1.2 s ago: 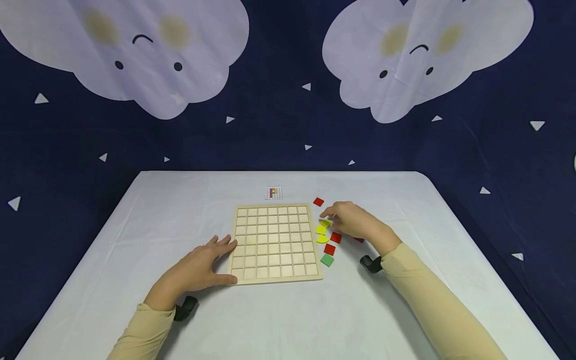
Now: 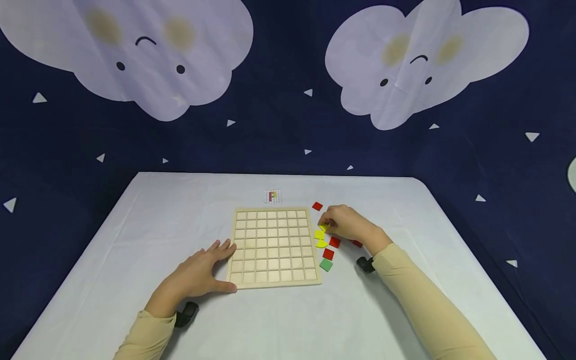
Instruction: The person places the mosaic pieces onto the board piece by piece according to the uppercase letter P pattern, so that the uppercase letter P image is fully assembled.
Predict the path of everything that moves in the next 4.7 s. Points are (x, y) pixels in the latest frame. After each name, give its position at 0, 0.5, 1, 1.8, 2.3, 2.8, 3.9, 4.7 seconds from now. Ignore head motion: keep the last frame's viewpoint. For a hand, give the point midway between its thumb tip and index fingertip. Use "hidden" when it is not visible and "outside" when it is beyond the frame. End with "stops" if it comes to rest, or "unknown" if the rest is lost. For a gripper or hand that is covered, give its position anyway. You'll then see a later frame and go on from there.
yellow quarter-circle tile: (324, 228) (325, 227) (324, 221) (291, 218) (280, 220) stops
right hand: (325, 230) (325, 230) (325, 223) (290, 222) (280, 225) (280, 226) (279, 227) (312, 205)

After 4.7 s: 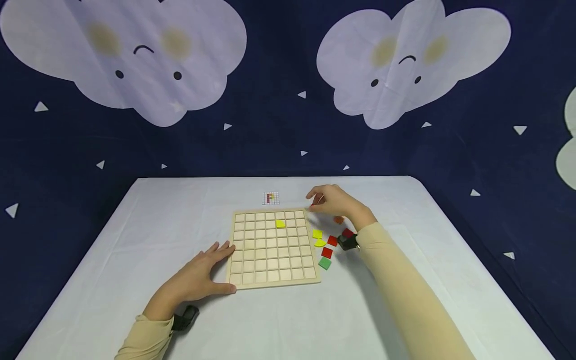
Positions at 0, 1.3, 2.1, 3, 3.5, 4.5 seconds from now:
orange square tile: (338, 220) (338, 220) (338, 219) (338, 218) (336, 217) (294, 214)
right hand: (309, 205) (341, 220) (341, 220) (341, 219) (339, 219) (297, 216)

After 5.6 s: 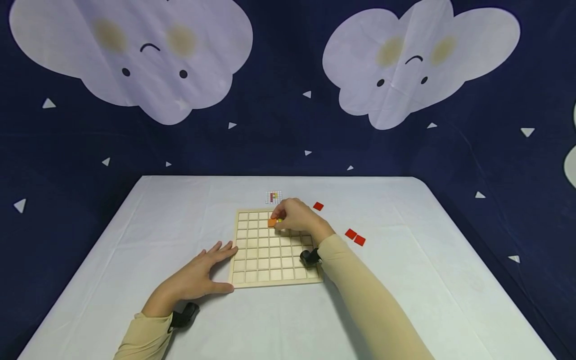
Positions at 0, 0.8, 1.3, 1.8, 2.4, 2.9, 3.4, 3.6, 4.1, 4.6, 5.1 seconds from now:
right hand: (274, 225) (276, 225) (275, 225) (279, 217) (315, 204) (319, 207) (320, 209) (321, 209) (321, 209) (320, 208) (312, 204)

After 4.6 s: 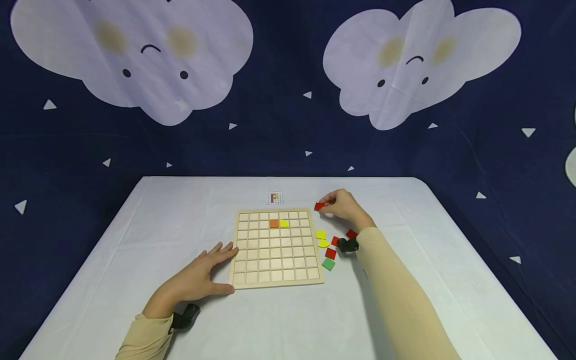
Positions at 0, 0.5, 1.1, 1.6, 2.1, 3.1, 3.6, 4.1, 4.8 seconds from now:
red square tile: (320, 206) (312, 201) (296, 201) (283, 209) (274, 218) (264, 223) stops
right hand: (321, 208) (313, 204) (297, 205) (285, 211) (277, 220) (267, 227) stops

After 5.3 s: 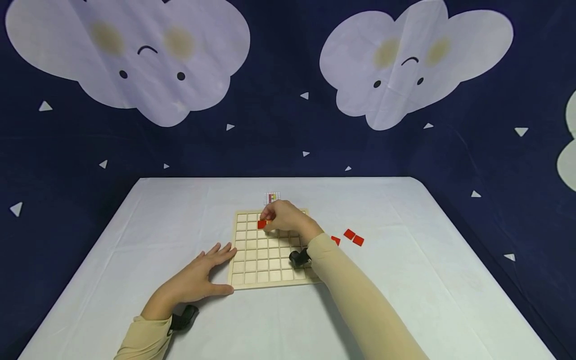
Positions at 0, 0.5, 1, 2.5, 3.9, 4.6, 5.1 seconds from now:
red square tile: (349, 234) (349, 234) (349, 234) (347, 231) (343, 227) (342, 225) (340, 222)
right hand: (264, 227) (276, 217) (309, 216) (346, 232) (346, 229) stops

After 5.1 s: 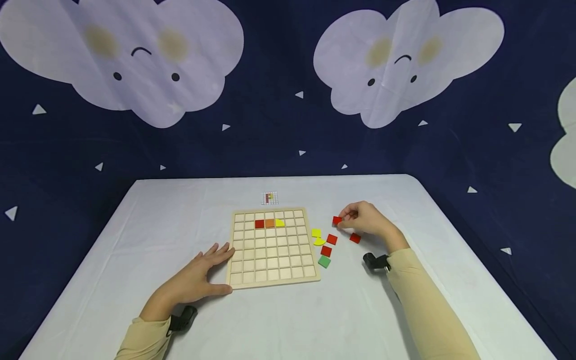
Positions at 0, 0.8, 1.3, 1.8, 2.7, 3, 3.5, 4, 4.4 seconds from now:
red square tile: (337, 220) (297, 209) (279, 215) (266, 224) (260, 232) stops
right hand: (340, 224) (300, 213) (282, 219) (270, 228) (263, 235) (263, 236) (263, 236) (262, 236) (267, 230)

